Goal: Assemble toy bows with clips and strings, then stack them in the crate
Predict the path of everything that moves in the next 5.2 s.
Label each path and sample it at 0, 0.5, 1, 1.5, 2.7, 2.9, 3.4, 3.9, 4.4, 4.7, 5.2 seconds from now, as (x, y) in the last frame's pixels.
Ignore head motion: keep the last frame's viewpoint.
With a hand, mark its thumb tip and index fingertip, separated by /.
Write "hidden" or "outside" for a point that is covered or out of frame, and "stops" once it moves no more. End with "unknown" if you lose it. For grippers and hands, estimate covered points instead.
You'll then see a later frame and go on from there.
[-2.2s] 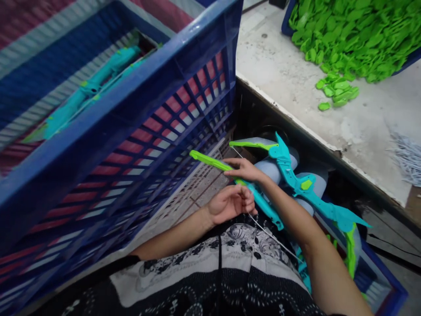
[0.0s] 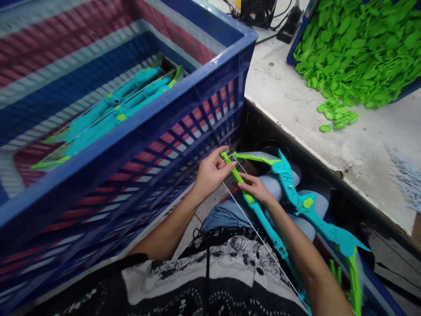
teal and green toy bow: (276, 242) (276, 241) (282, 234) (253, 180) (293, 241) (288, 241) (286, 243) (288, 246) (291, 247) (287, 241) (281, 216)
white bow string: (259, 235) (252, 228) (264, 209) (262, 217) (280, 229) (268, 223) (262, 228) (266, 225) (272, 228) (283, 242) (278, 246)
left hand: (235, 162)/(230, 149) (234, 157)/(234, 153) (247, 151)/(251, 154) (237, 135)/(236, 136) (262, 152)/(256, 154) (254, 158)/(252, 162) (250, 162)/(251, 164) (252, 161)/(252, 164) (255, 163)/(252, 167) (258, 154)/(253, 157) unknown
right hand: (237, 185)/(232, 173) (235, 150)/(234, 153) (299, 108)/(288, 111) (248, 147)/(244, 150) (262, 149)/(259, 154) (257, 156)/(253, 160) (254, 162)/(248, 163) (253, 161)/(248, 156) (260, 159)/(261, 165) (252, 169)/(248, 173) unknown

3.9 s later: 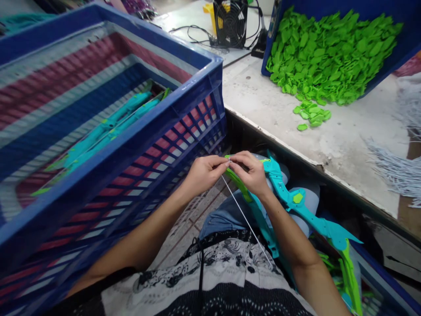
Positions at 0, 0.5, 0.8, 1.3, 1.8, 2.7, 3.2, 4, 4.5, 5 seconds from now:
teal and green toy bow: (268, 239) (271, 239) (266, 233) (265, 213) (264, 200) (267, 225) (274, 232) (274, 237) (271, 240) (275, 241)
white bow string: (247, 222) (252, 224) (262, 235) (263, 242) (264, 247) (258, 224) (264, 226) (258, 221) (249, 223) (235, 228)
right hand: (231, 163)/(227, 159) (237, 161)/(240, 167) (230, 171)/(227, 175) unknown

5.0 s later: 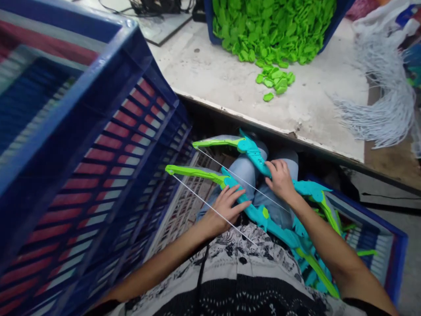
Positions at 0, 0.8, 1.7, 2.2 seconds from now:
teal and green toy bow: (264, 217) (275, 178) (275, 200) hidden
teal and green toy bow: (280, 178) (291, 180) (283, 187) hidden
white bow string: (224, 218) (269, 149) (316, 182) hidden
left hand: (234, 209)/(246, 203) (254, 175)/(257, 163) (249, 170)/(254, 165) unknown
right hand: (268, 177)/(265, 164) (300, 157)/(297, 151) unknown

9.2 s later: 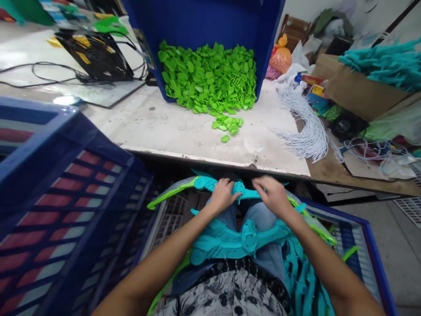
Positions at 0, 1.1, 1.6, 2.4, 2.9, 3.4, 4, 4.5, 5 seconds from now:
teal and green toy bow: (238, 190) (246, 200) (245, 200) (244, 200) (248, 197) (251, 189) stops
green plastic clip: (225, 139) (247, 197) (246, 197) (246, 197) (248, 191) hidden hidden hidden hidden
green plastic clip: hidden (233, 131) (233, 131) (233, 131) (236, 131) (258, 193) (252, 196) hidden hidden
left hand: (239, 192)/(235, 181) (249, 192)/(248, 193) (245, 194)/(246, 192) (249, 192)/(245, 192) (242, 202)/(250, 193) (250, 190)/(251, 187) (254, 196)/(248, 191) stops
right hand: (254, 186)/(249, 186) (248, 195)/(242, 196) (247, 194)/(243, 187) (244, 188)/(244, 184) (235, 134)/(235, 133) (257, 196)/(257, 192) (250, 199)/(257, 192) (248, 199)/(258, 182) (248, 198)/(256, 182)

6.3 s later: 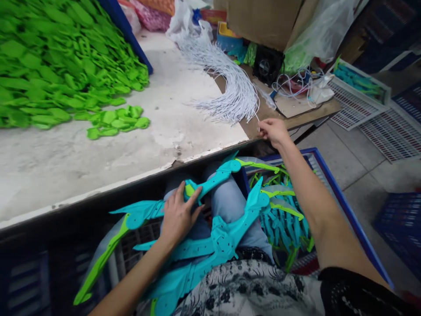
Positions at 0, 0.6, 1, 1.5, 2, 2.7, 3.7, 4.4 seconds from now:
teal and green toy bow: (191, 193) (188, 193) (188, 193) (188, 193) (192, 194) (207, 183) (203, 183) (202, 195)
white bow string: (257, 120) (269, 137) (266, 137) (272, 140) (203, 204) (146, 242) (132, 236) (126, 252)
left hand: (200, 202)/(200, 189) (264, 178)/(265, 178) (276, 178)/(276, 178) (251, 178)/(249, 181) (105, 230)/(105, 226) (81, 249)/(105, 243) (4, 254)/(23, 249) (20, 266)/(24, 257)
right hand: (256, 123)/(259, 128) (279, 169)/(279, 171) (277, 173)/(276, 174) (274, 176)/(276, 161) (270, 164)/(270, 153) (192, 197)/(171, 192) (194, 195)/(178, 190) (52, 240)/(39, 239)

